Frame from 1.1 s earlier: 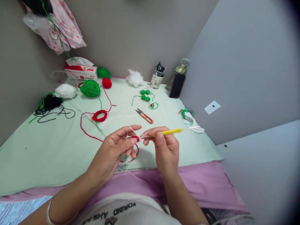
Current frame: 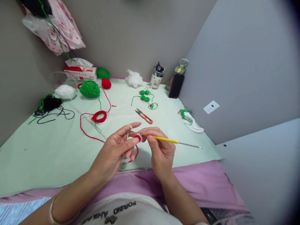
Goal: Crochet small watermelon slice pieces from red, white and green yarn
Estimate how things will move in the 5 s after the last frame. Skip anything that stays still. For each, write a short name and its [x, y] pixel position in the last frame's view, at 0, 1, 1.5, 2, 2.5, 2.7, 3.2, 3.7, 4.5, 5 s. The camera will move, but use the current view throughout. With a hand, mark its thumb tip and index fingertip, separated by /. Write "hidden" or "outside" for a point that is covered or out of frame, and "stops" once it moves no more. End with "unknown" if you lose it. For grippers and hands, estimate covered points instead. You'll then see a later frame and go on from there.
yellow-handled crochet hook: [169, 141] [154, 164] [170, 143] [168, 137] [154, 164] [174, 146] [167, 150] [172, 136] [177, 137] [179, 138]
left hand: [142, 136]/[141, 124] [141, 136]/[139, 124] [143, 136]/[142, 125] [142, 137]/[142, 127] [140, 138]/[138, 125] [139, 136]/[140, 127] [139, 134]/[141, 127] [142, 135]/[142, 124] [141, 134]/[141, 131] [142, 136]/[141, 136]
right hand: [149, 136]/[142, 135] [142, 145]/[134, 140] [146, 139]/[139, 136] [151, 133]/[144, 134] [142, 146]/[135, 141] [151, 139]/[143, 137] [149, 139]/[142, 135] [155, 133]/[148, 134] [161, 135]/[152, 137] [161, 135]/[152, 137]

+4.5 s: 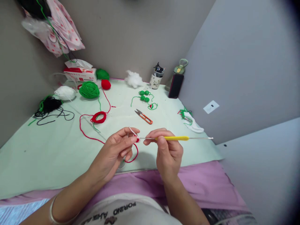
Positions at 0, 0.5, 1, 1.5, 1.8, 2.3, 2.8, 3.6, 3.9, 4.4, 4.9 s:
yellow-handled crochet hook: [176, 138] [177, 139] [178, 140] [179, 140] [180, 143] [174, 153] [170, 132] [169, 147] [175, 140] [171, 135] [176, 138]
red and white crochet piece: [137, 140] [138, 141] [137, 141] [138, 142] [138, 143] [143, 142] [138, 141] [137, 139] [131, 135] [137, 140] [137, 140]
left hand: [140, 135]/[140, 132] [141, 137]/[140, 137] [140, 137]/[139, 137] [141, 137]/[140, 139] [141, 138]/[141, 141] [146, 140]/[143, 126] [140, 138]/[138, 121] [142, 138]/[139, 122] [136, 134]/[139, 125] [140, 135]/[140, 125] [139, 136]/[140, 136]
right hand: [160, 136]/[151, 138] [160, 136]/[151, 138] [160, 137]/[151, 139] [160, 137]/[152, 140] [159, 139]/[151, 140] [151, 142]/[144, 140] [158, 132]/[149, 136] [146, 140]/[138, 137] [153, 135]/[145, 134] [157, 133]/[149, 135] [160, 135]/[151, 138]

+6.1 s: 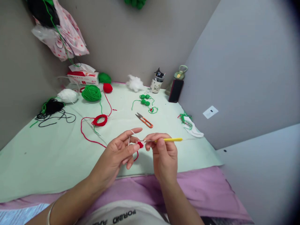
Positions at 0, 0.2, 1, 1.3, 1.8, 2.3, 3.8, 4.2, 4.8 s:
yellow-handled crochet hook: [171, 139] [172, 138] [172, 144] [150, 169] [170, 144] [176, 141] [169, 143] [173, 140] [172, 173]
white working yarn: [131, 133] [132, 133] [133, 134] [135, 133] [134, 134] [134, 135] [133, 134] [132, 135] [127, 144]
left hand: [144, 143]/[143, 129] [144, 143]/[143, 131] [142, 141]/[143, 132] [142, 140]/[143, 131] [142, 140]/[144, 134] [140, 140]/[143, 134] [142, 141]/[143, 133] [139, 141]/[140, 133] [132, 146]/[141, 140]
right hand: [158, 138]/[151, 141] [160, 138]/[152, 142] [154, 141]/[146, 142] [145, 147]/[136, 144] [151, 140]/[145, 141] [159, 140]/[150, 141] [151, 139]/[145, 140] [157, 140]/[149, 142] [148, 158]/[139, 154]

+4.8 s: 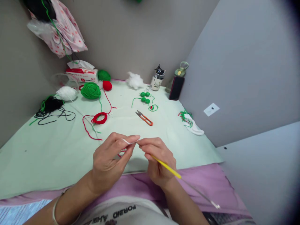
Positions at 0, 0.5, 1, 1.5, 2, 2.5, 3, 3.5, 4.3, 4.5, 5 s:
yellow-handled crochet hook: [171, 170] [168, 153] [174, 145] [178, 148] [166, 147] [156, 134] [147, 141] [161, 137] [159, 140] [156, 146] [158, 146]
red and white crochet piece: [136, 142] [134, 140] [136, 139] [133, 138] [131, 141] [120, 143] [117, 140] [119, 138] [124, 139] stops
white working yarn: [126, 141] [125, 130] [129, 129] [128, 128] [122, 127] [113, 130] [111, 131] [111, 130] [116, 130] stops
left hand: [132, 144]/[140, 138] [136, 139]/[134, 128] [138, 136]/[139, 124] [135, 137]/[139, 128] [133, 138]/[136, 123] [124, 140]/[129, 127] [122, 141]/[125, 129] [121, 132]/[122, 133] [125, 134]/[126, 136] [126, 134]/[125, 136] [127, 136]/[126, 138]
right hand: [147, 156]/[138, 151] [148, 146]/[139, 145] [155, 139]/[147, 139] [155, 143]/[147, 142] [147, 140]/[137, 140] [142, 133]/[134, 137] [129, 134]/[120, 135] [144, 132]/[135, 133] [139, 136]/[130, 137] [137, 140]/[128, 139] [137, 140]/[129, 139]

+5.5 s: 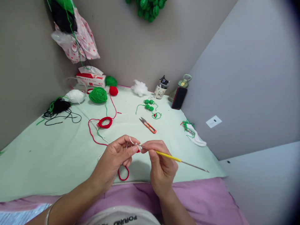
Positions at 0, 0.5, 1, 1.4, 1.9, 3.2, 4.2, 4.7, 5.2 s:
yellow-handled crochet hook: [172, 157] [173, 160] [169, 156] [166, 152] [174, 150] [163, 147] [168, 157] [173, 156] [172, 151]
red and white crochet piece: [139, 149] [142, 149] [143, 151] [142, 151] [154, 150] [147, 156] [151, 168] [154, 164] [154, 160]
white working yarn: [131, 139] [134, 139] [135, 137] [133, 136] [118, 166] [111, 161] stops
green yarn strand: [101, 136] [101, 136] [101, 136] [101, 136] [101, 136] [132, 133] [135, 144] [142, 143] [138, 143]
left hand: [140, 145]/[138, 146] [146, 148]/[145, 137] [146, 151]/[145, 132] [146, 149]/[143, 131] [138, 147]/[140, 142] [133, 132]/[132, 136] [137, 135]/[141, 156] [143, 137]/[143, 139] [140, 134]/[139, 140]
right hand: [150, 149]/[143, 149] [152, 147]/[145, 147] [148, 148]/[143, 148] [147, 147]/[143, 148] [156, 145]/[158, 145] [146, 150]/[147, 139] [149, 160]/[150, 160] [152, 158]/[154, 157] [153, 153]/[155, 143]

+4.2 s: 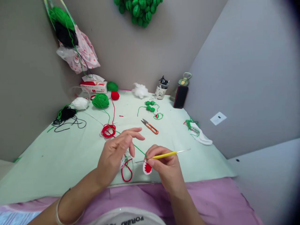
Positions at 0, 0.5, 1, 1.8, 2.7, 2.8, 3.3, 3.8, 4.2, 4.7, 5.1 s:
yellow-handled crochet hook: [164, 156] [168, 154] [167, 150] [157, 153] [158, 180] [161, 186] [173, 151] [171, 158] [157, 169] [154, 172] [179, 148]
red and white crochet piece: [147, 167] [150, 163] [151, 159] [141, 159] [142, 153] [145, 153] [140, 152] [144, 151] [143, 155] [142, 154] [137, 150]
green yarn strand: [134, 145] [141, 144] [137, 144] [137, 147] [139, 139] [141, 140] [138, 139] [138, 137] [140, 139] [137, 138] [134, 138]
left hand: [132, 136]/[137, 156] [139, 137]/[140, 139] [136, 135]/[135, 141] [136, 145]/[136, 153] [142, 146]/[144, 135] [146, 150]/[148, 137] [142, 147]/[146, 135] [147, 149]/[145, 132] [146, 145]/[146, 135] [146, 146]/[144, 132] [141, 144]/[141, 134]
right hand: [146, 159]/[147, 159] [148, 157]/[150, 156] [149, 152]/[151, 142] [139, 154]/[139, 155] [149, 156]/[141, 150] [150, 157]/[142, 153] [156, 147]/[150, 146] [153, 148]/[146, 147] [148, 154]/[142, 146] [147, 154]/[141, 148] [166, 145]/[161, 145]

